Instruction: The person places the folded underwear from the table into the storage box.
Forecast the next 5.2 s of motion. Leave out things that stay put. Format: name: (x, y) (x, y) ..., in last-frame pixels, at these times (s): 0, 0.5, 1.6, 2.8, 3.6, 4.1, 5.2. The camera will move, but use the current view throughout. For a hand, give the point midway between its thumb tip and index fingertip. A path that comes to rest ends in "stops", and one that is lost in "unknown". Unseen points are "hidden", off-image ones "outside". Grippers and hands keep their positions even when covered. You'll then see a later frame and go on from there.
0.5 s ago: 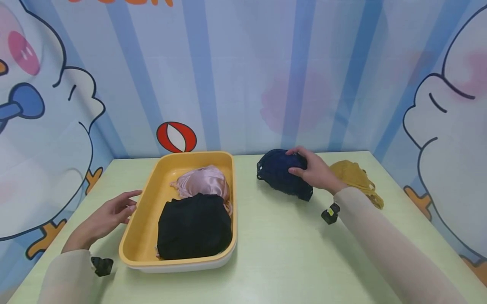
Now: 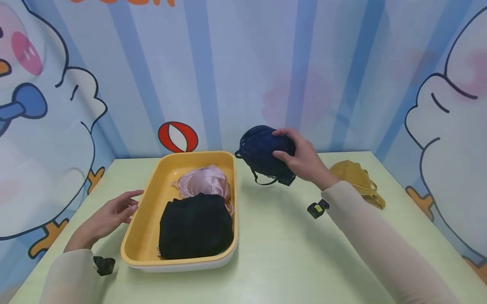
navy blue bra: (266, 153) (238, 145) (199, 171) (199, 181) (204, 181) stops
right hand: (271, 144) (246, 140) (208, 160) (216, 172) (258, 160) (291, 155) (352, 168)

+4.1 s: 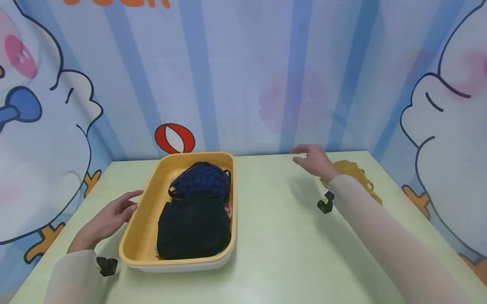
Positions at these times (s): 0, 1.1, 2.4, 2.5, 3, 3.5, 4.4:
mustard yellow bra: (351, 177) (351, 177) (341, 168) (339, 165) (328, 154) (300, 141) (203, 141)
right hand: (288, 155) (348, 167) (339, 161) (337, 158) (325, 151) (300, 141) (216, 141)

